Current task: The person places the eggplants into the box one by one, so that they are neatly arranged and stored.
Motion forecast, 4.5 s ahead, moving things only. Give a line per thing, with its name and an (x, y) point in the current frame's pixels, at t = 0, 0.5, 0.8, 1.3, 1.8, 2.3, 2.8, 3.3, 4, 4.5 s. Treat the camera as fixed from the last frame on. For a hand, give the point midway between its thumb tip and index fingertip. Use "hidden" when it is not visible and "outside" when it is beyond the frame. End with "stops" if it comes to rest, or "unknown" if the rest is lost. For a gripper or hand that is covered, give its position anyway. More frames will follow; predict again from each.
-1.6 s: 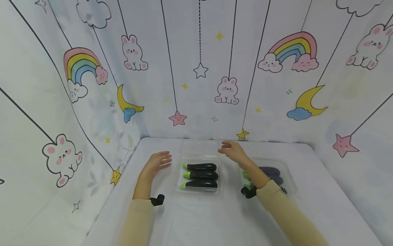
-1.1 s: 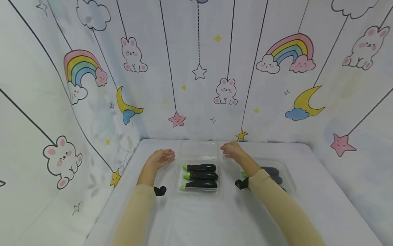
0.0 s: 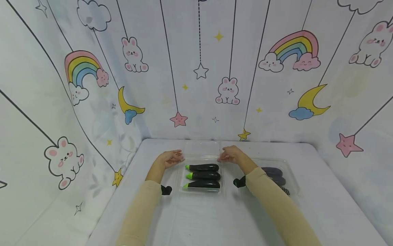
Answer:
clear plastic clamshell box with eggplants: (202, 169) (201, 169) (202, 168) (201, 165) (202, 165) (202, 167) (201, 168) (202, 172) (199, 179) (201, 172)

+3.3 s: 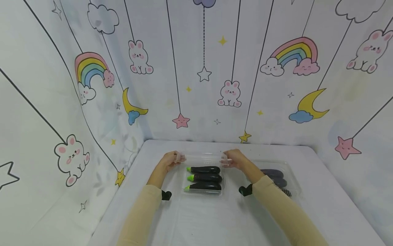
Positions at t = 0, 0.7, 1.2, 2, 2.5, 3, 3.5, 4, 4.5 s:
left hand: (180, 158) (185, 156) (183, 159) (182, 157) (182, 160) (181, 161) (177, 171) (177, 179) (178, 186)
right hand: (226, 156) (227, 157) (226, 155) (226, 159) (227, 159) (228, 167) (230, 174) (231, 180) (230, 187)

